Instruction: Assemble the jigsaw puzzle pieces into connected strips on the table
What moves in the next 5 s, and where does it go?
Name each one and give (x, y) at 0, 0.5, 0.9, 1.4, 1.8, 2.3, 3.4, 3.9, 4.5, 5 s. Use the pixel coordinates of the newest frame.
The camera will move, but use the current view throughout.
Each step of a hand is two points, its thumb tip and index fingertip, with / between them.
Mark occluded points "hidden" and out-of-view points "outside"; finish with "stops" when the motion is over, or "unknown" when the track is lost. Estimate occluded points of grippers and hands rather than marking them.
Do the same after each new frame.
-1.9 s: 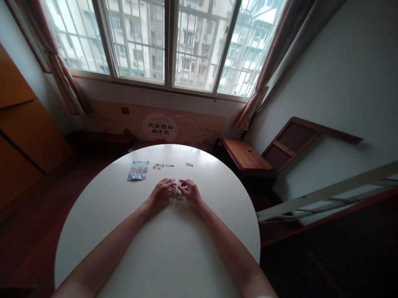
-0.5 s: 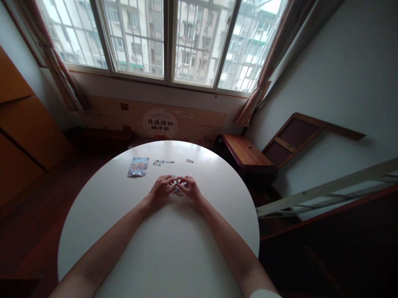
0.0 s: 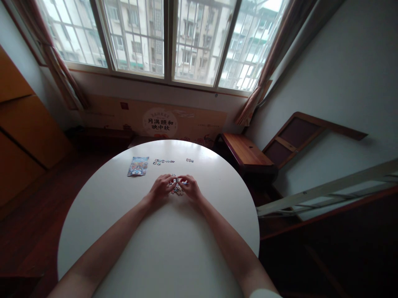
small jigsaw puzzle piece: hidden (176, 178) (175, 178) (174, 178) (173, 177) (166, 169) hidden hidden hidden (165, 165)
left hand: (176, 184)/(178, 179) (175, 183)/(178, 179) (176, 184)/(177, 182) (176, 183)/(177, 182) (176, 182)/(177, 179) (165, 174)/(166, 172) (168, 176)/(167, 174) (171, 172)/(168, 168) (171, 170)/(167, 164) (170, 180)/(171, 179)

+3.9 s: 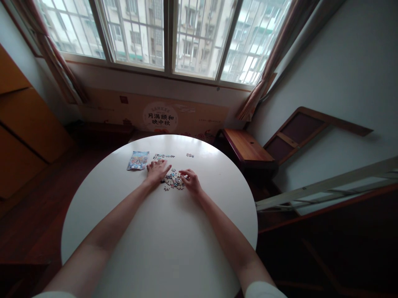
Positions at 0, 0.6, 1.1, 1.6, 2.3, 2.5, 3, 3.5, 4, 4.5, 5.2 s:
left hand: (171, 167)/(168, 163) (171, 165)/(167, 159) (170, 175)/(171, 173) (169, 176)/(170, 175) (168, 177)/(171, 176) (168, 176)/(170, 176) (168, 176)/(170, 176) (169, 177)/(171, 176) (170, 178)/(172, 178) (174, 183)/(174, 182) (174, 182)/(174, 182)
right hand: (181, 176)/(178, 172) (181, 176)/(178, 171) (186, 175)/(183, 171) (180, 178)/(179, 178) (175, 183)/(177, 179) (176, 183)/(177, 180) (175, 183)/(177, 180) (176, 183)/(178, 180) (175, 183)/(177, 178) (178, 182)/(176, 179) (179, 180)/(177, 179)

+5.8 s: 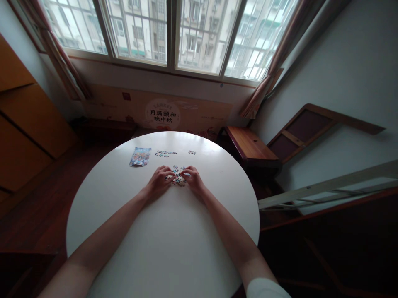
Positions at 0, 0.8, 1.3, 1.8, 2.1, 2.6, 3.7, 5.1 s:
small jigsaw puzzle piece: hidden hidden (180, 174) (180, 174) (180, 173) (193, 164) hidden hidden
right hand: (181, 175)/(180, 175) (181, 175)/(179, 175) (181, 175)/(180, 176) (181, 175)/(180, 176) (181, 175)/(179, 176) (195, 168)/(194, 169) (191, 168)/(197, 160) (192, 160)/(198, 153)

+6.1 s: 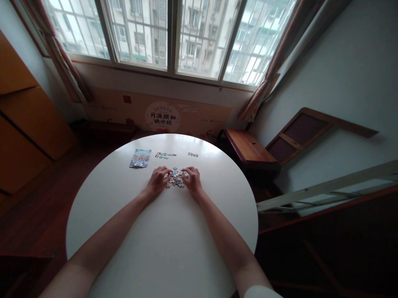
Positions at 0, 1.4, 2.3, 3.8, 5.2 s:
right hand: (183, 174)/(181, 172) (178, 179)/(176, 176) (174, 182)/(170, 178) (176, 178)/(175, 175) (178, 176)/(176, 174)

